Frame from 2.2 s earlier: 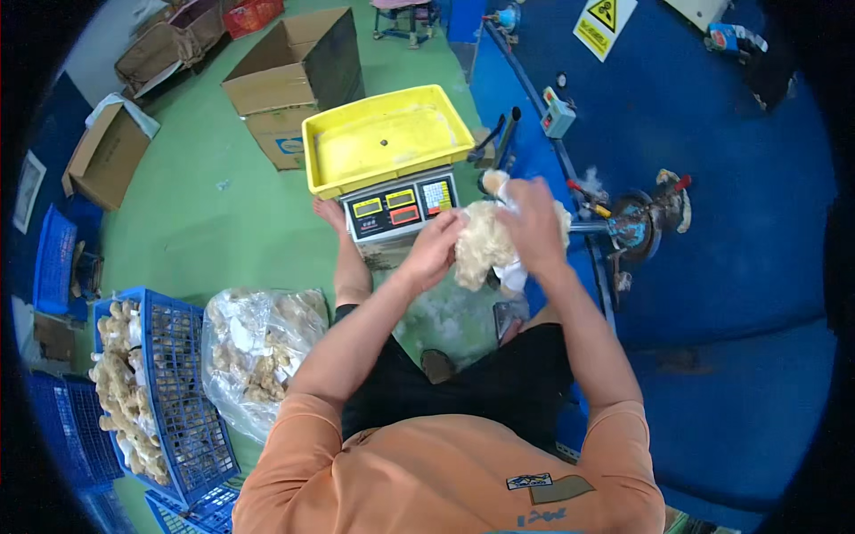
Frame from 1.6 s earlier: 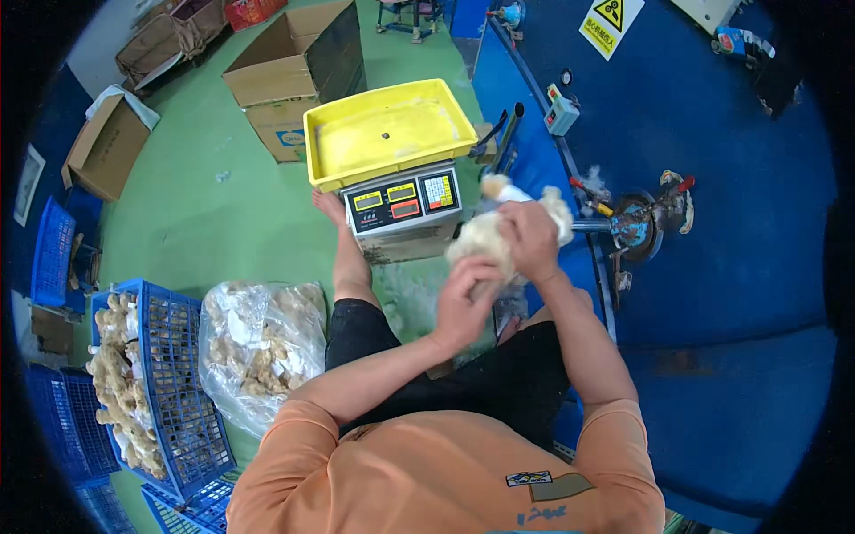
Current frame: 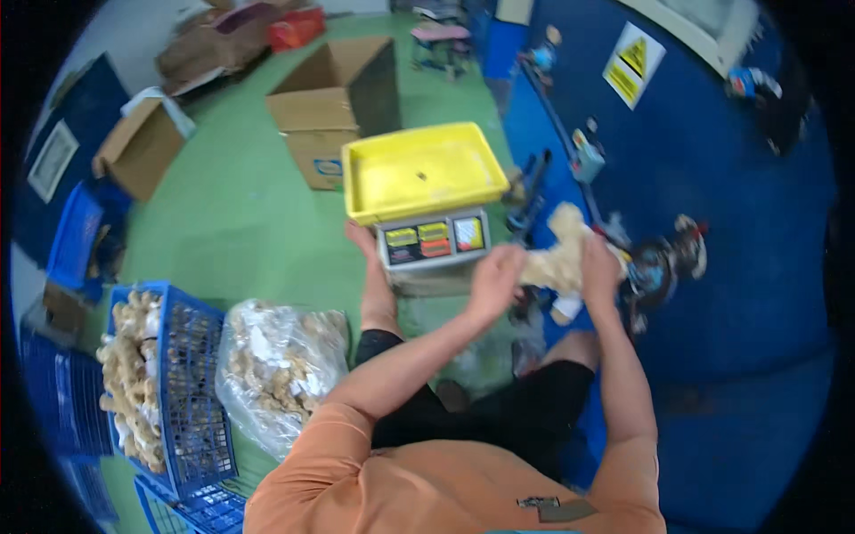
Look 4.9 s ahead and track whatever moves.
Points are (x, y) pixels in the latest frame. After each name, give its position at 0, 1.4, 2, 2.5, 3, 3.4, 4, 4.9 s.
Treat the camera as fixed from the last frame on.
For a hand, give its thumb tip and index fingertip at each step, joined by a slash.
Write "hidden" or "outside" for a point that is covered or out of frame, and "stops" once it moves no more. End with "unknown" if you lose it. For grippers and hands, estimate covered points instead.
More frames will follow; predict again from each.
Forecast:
tan teddy bear in white shirt: (566, 262) (511, 280) (515, 269) (503, 287) (516, 279) (490, 271) (507, 287) (503, 271)
left hand: (520, 257)/(523, 259) (497, 304)/(479, 255) (495, 303)/(481, 256) (490, 292)/(482, 260) (503, 270)/(503, 271) (472, 248)/(461, 227) (489, 244)/(505, 249) (488, 242)/(499, 239)
right hand: (591, 245)/(586, 250) (525, 251)/(522, 244) (555, 287)/(562, 275) (535, 274)/(544, 263) (562, 276)/(571, 267) (526, 269)/(534, 259) (506, 286)/(533, 242) (515, 278)/(525, 240)

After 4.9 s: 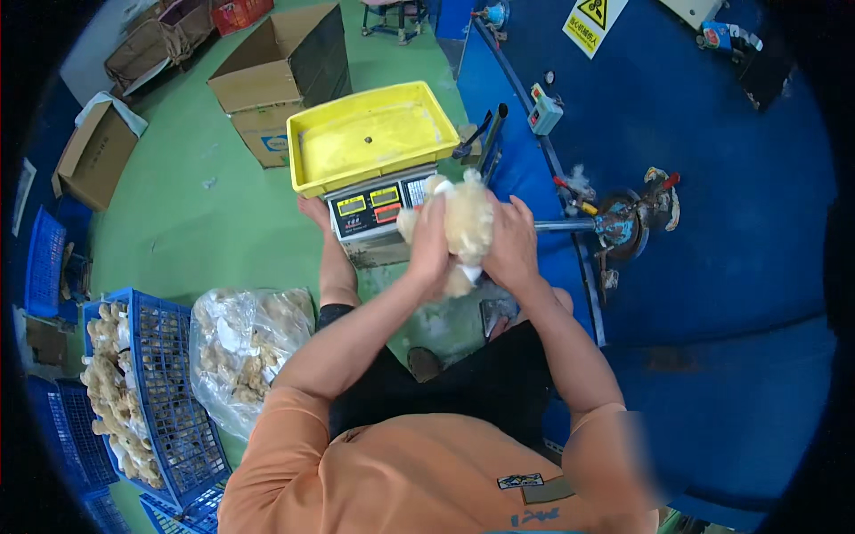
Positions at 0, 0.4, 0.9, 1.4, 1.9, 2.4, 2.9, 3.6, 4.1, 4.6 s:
tan teddy bear in white shirt: (460, 230) (467, 230) (458, 228) (431, 225) (459, 228) (365, 200) (342, 137) (342, 137) (341, 135) (363, 241)
left hand: (439, 201)/(453, 196) (445, 222)/(459, 211) (448, 214)/(470, 209) (424, 234)/(444, 232) (443, 232)/(435, 217) (348, 207)/(340, 196) (300, 159)/(291, 154) (348, 129)/(342, 99) (343, 141)/(339, 127) (364, 251)/(352, 239)
right hand: (473, 237)/(480, 195) (474, 239)/(477, 198) (481, 240)/(481, 203) (459, 245)/(461, 203) (495, 240)/(497, 211) (486, 208)/(490, 194) (494, 190)/(504, 198) stops

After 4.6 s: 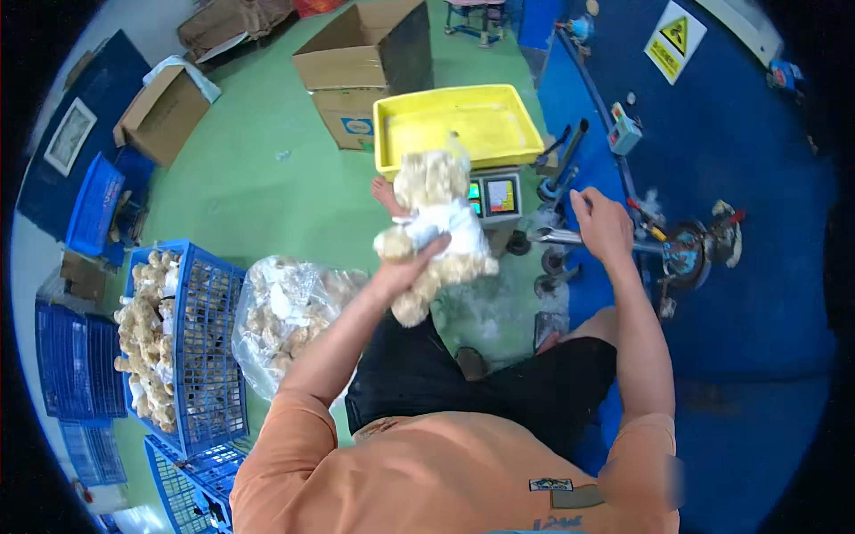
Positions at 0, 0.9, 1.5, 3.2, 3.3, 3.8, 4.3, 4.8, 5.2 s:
tan teddy bear in white shirt: (438, 230) (549, 232) (293, 272) hidden hidden hidden hidden hidden hidden
tan teddy bear in white shirt: hidden hidden hidden (331, 353) (326, 351) (312, 272) (486, 309) (483, 303) (497, 278)
left hand: (439, 239)/(428, 226) (555, 248)/(549, 229) (296, 276)/(291, 262) (338, 343)/(341, 343) (333, 342)/(337, 341) (289, 302)/(277, 297) (469, 323)/(474, 313) (491, 291)/(497, 275) (486, 252)/(492, 249)
right hand: (577, 196)/(586, 209) (585, 206)/(583, 200) (602, 179)/(607, 188) (471, 156)/(472, 162) (473, 156)/(474, 162) (463, 256)/(454, 244) (490, 274)/(471, 258) (513, 269)/(502, 246) (518, 261)/(530, 245)

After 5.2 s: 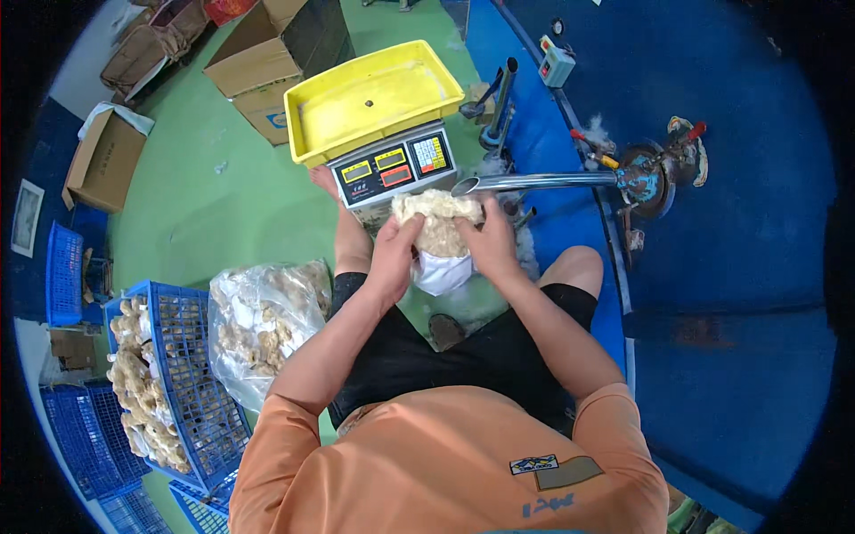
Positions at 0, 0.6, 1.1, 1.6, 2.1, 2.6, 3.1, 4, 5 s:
tan teddy bear in white shirt: (441, 243) (430, 238) (499, 183) (478, 209) (517, 203) (457, 207) (511, 188) (487, 195) (475, 202)
left hand: (421, 219)/(429, 213) (425, 210)/(431, 209) (489, 166)/(487, 156) (453, 242)/(450, 224) (478, 201)/(474, 170) (431, 190)/(436, 168) (454, 193)/(460, 172) (411, 165)/(430, 166) (392, 174)/(416, 172)
right hand: (460, 220)/(469, 200) (434, 239)/(434, 229) (522, 199)/(527, 197) (461, 156)/(464, 149) (508, 195)/(522, 178) (442, 186)/(472, 174) (492, 195)/(500, 174) (468, 197)/(484, 179) (450, 201)/(471, 184)

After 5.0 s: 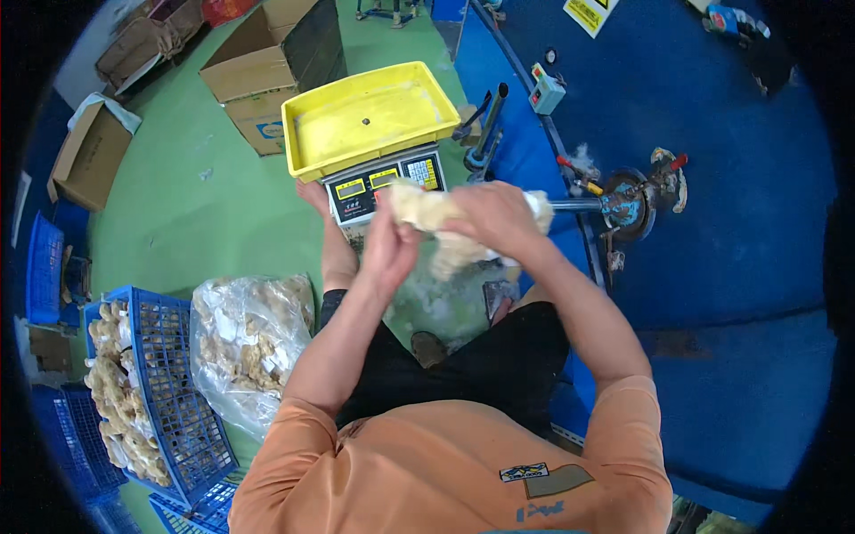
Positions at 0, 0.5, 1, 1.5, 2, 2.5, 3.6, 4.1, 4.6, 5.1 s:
tan teddy bear in white shirt: (468, 224) (478, 207) (520, 206) (487, 203) (467, 217) (461, 207) (465, 207) (478, 207) (469, 225) (488, 215)
left hand: (389, 194)/(411, 193) (435, 205)/(444, 194) (475, 186)/(478, 184) (437, 193)/(438, 184) (452, 246)/(441, 187) (435, 256)/(421, 206) (430, 232)/(446, 176) (438, 226)/(449, 177) (454, 257)/(443, 205) (455, 259)/(437, 202)
right hand: (444, 223)/(463, 207) (487, 180)/(501, 184) (542, 171)/(554, 183) (506, 171)/(523, 184) (469, 175)/(486, 182) (486, 165)/(496, 173) (485, 166)/(495, 174) (500, 167)/(510, 172) (481, 175)/(488, 173) (522, 240)/(529, 226)

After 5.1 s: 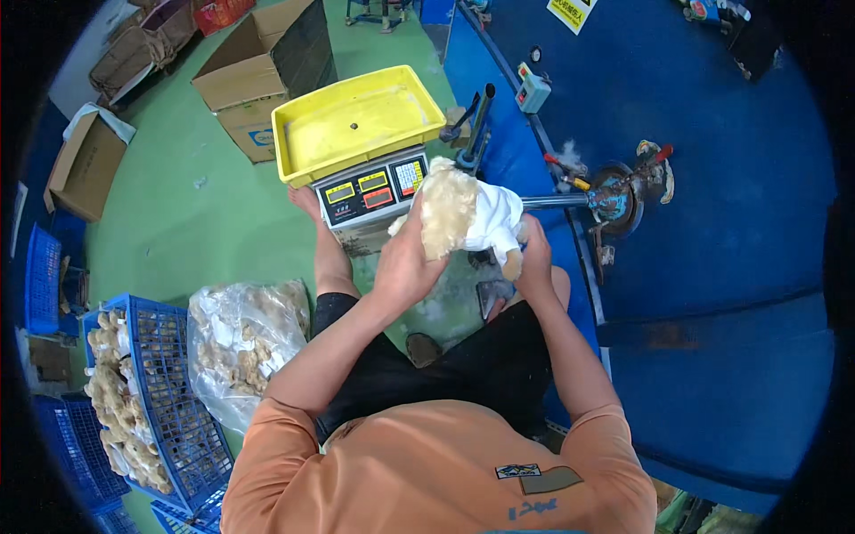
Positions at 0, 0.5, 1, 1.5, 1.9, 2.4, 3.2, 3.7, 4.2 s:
tan teddy bear in white shirt: (474, 214) (459, 200) (471, 196) (431, 216) (450, 207) (431, 222) (460, 212) (468, 225) (453, 223)
left hand: (442, 258)/(424, 202) (406, 217)/(399, 184) (433, 226)/(412, 226) (446, 262)/(431, 240) (445, 231)/(441, 220) (437, 227)/(438, 220) (441, 202)/(445, 197) (437, 194)/(447, 178) (420, 202)/(424, 188)
right hand: (509, 238)/(517, 223) (511, 199)/(517, 193) (515, 192)/(526, 194) (469, 216)/(488, 207) (481, 225)/(487, 211) (496, 221)/(498, 207) (504, 209)/(516, 200) (482, 200)/(483, 197) (470, 202)/(469, 193)

